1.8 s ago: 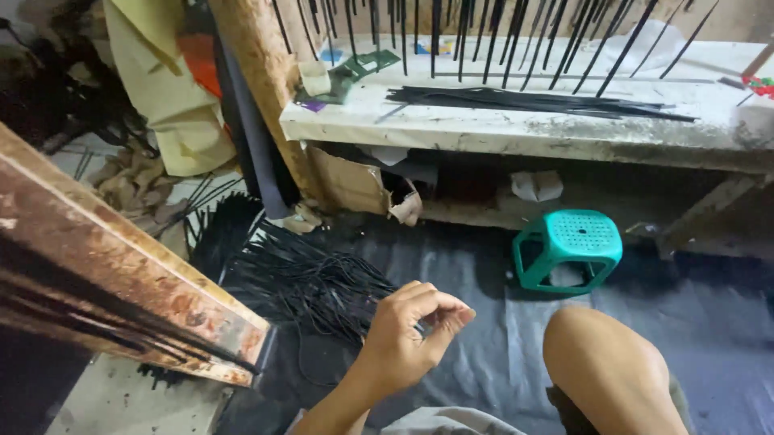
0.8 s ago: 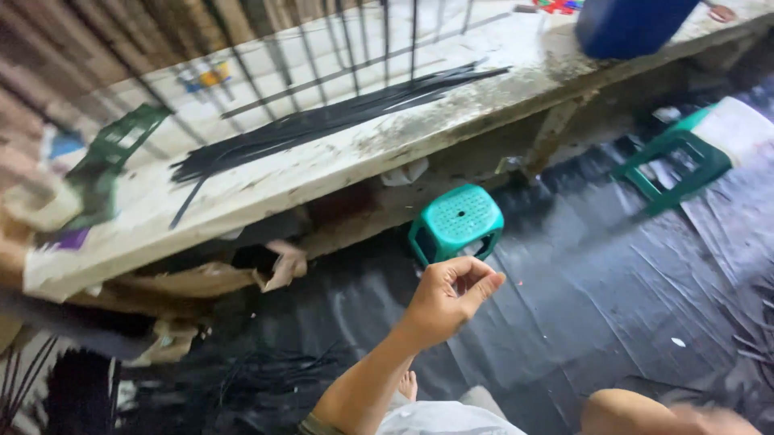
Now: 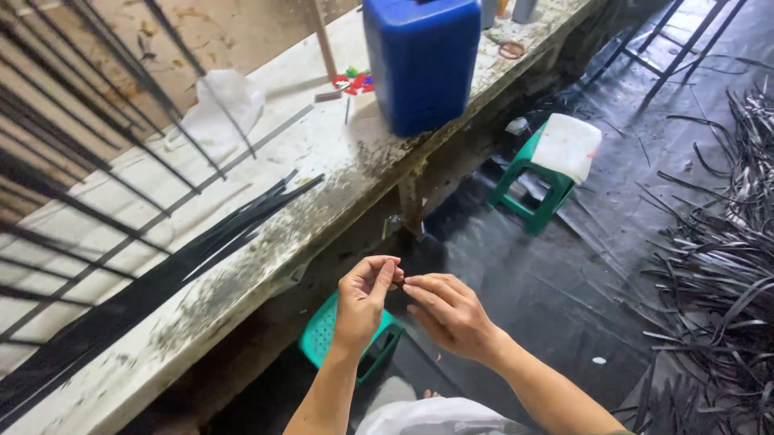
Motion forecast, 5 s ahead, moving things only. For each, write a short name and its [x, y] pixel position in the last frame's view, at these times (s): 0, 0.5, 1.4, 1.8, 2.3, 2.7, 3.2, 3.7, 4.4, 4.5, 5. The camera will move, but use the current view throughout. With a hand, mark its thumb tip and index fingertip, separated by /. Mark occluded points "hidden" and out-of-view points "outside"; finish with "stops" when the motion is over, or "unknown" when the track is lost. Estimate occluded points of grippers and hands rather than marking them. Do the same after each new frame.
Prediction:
long black strap: hidden hidden hidden hidden hidden [220, 264] [219, 260] [235, 185] [305, 112] [322, 99] [424, 39]
left hand: [392, 263]/[400, 262] [445, 134]/[455, 138] [492, 46]/[497, 48] [471, 57]/[470, 56] [361, 152]/[359, 152] [322, 205]/[319, 201] [321, 203]/[318, 202] [327, 138]/[325, 138] [374, 60]/[374, 56] [386, 39]/[385, 35] outside
right hand: [411, 306]/[405, 287] [476, 164]/[473, 151] [521, 58]/[518, 48] [513, 55]/[507, 42] [425, 87]/[415, 76] [348, 147]/[339, 144] [333, 154]/[326, 152] [331, 120]/[327, 116] [376, 66]/[375, 58] [385, 69]/[383, 61] [435, 44]/[430, 49]

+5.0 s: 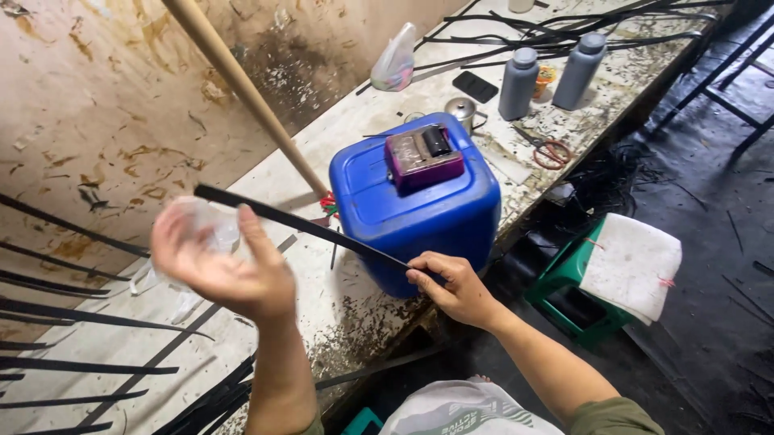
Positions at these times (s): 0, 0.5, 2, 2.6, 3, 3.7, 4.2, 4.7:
long black strap: [393, 262] [402, 240] [373, 153] [401, 133] [397, 128] [391, 113] [387, 108] [391, 94]
left hand: [263, 205]/[197, 226] [336, 229]/[329, 230] [325, 177]/[339, 160] [376, 134]/[375, 126] [384, 114]/[377, 121] [371, 108]/[368, 103] [376, 105]/[367, 95] [360, 108]/[362, 113]
right hand: [410, 272]/[402, 278] [476, 246]/[466, 245] [453, 143]/[450, 132] [438, 126]/[432, 127] [431, 127]/[425, 129] [435, 139]/[426, 121] [430, 126]/[421, 124] [426, 133]/[424, 127]

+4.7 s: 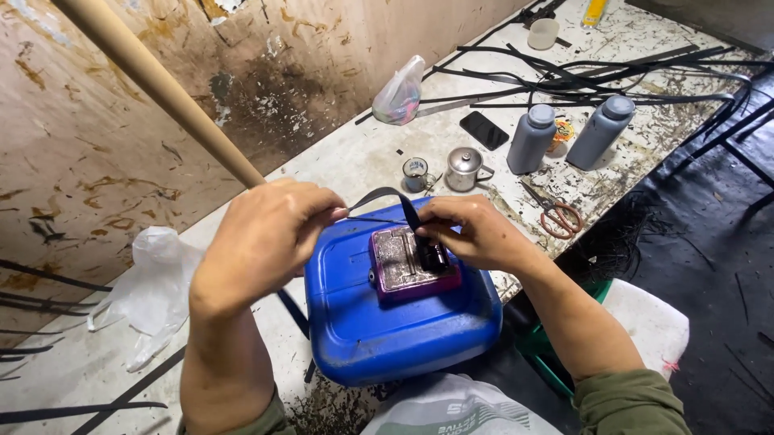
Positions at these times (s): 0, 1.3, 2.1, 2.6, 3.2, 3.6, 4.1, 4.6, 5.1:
long black strap: [377, 193] [382, 221] [267, 203] [265, 208] [360, 243] [365, 253] [379, 252] [394, 249] [413, 246]
left hand: [336, 218]/[339, 219] [368, 230]/[355, 232] [376, 222]/[357, 235] [374, 233]/[353, 239] [345, 249]/[347, 246] [342, 258]/[347, 258] [357, 255]/[363, 254] [376, 252]/[381, 252] [395, 249]/[401, 247]
right hand: [417, 237]/[415, 229] [414, 240]/[411, 231] [415, 244]/[411, 233] [417, 245]/[414, 235] [418, 243]/[415, 240] [420, 249]/[424, 247] [435, 245]/[437, 246] [455, 245]/[455, 244] [473, 245]/[473, 242]

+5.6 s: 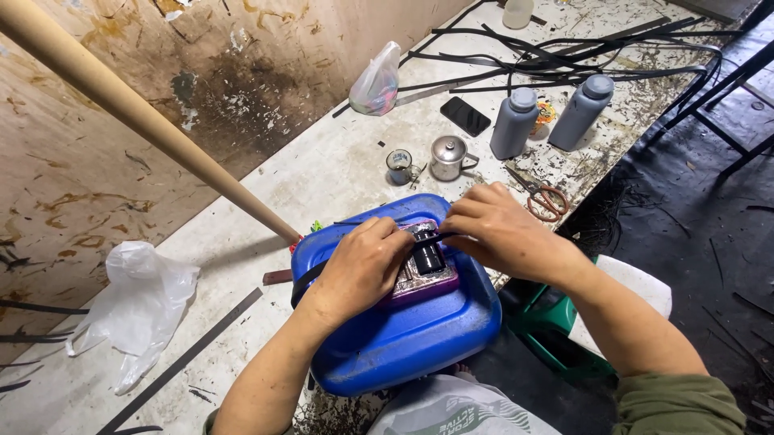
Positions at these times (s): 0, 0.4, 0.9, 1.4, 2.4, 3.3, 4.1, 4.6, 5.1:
long black strap: [422, 243] [409, 248] [402, 252] [425, 245] [402, 254] [434, 242] [398, 252] [427, 242] [439, 238]
left hand: [407, 248]/[406, 249] [393, 257]/[395, 251] [376, 258]/[379, 258] [400, 252]/[398, 255] [377, 264]/[375, 264] [418, 246]/[413, 247] [358, 259]/[363, 260] [394, 245]/[389, 249] [410, 241]/[415, 243]
right hand: [445, 241]/[449, 234] [429, 238]/[437, 237] [433, 236]/[445, 236] [461, 233]/[469, 231] [426, 239]/[439, 240] [455, 238]/[459, 234] [431, 238]/[445, 241] [465, 236]/[473, 237] [460, 242]/[464, 234]

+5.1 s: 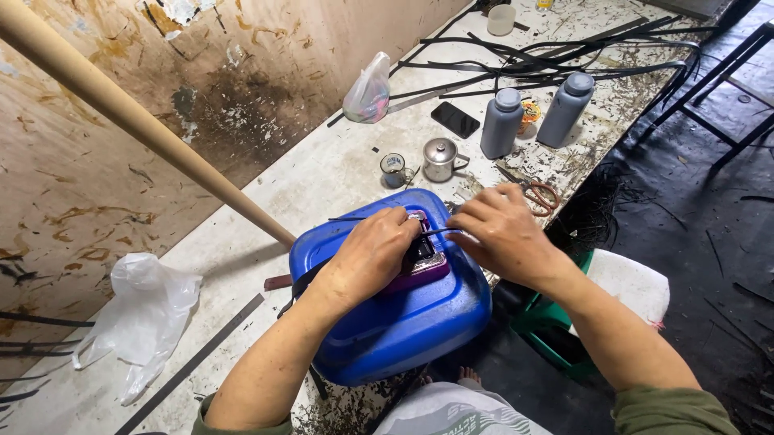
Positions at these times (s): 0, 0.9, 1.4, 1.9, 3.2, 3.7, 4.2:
long black strap: [431, 232] [408, 238] [439, 231] [445, 230] [427, 229] [396, 232] [384, 240]
left hand: [403, 237]/[408, 238] [364, 247]/[371, 247] [397, 235]/[402, 235] [406, 229]/[414, 232] [383, 229]/[390, 233] [355, 233]/[365, 233] [346, 238]/[355, 243]
right hand: [450, 235]/[453, 226] [435, 226]/[449, 228] [469, 227]/[481, 228] [468, 233]/[474, 228] [459, 222]/[469, 222] [430, 222]/[442, 220] [413, 226]/[428, 227]

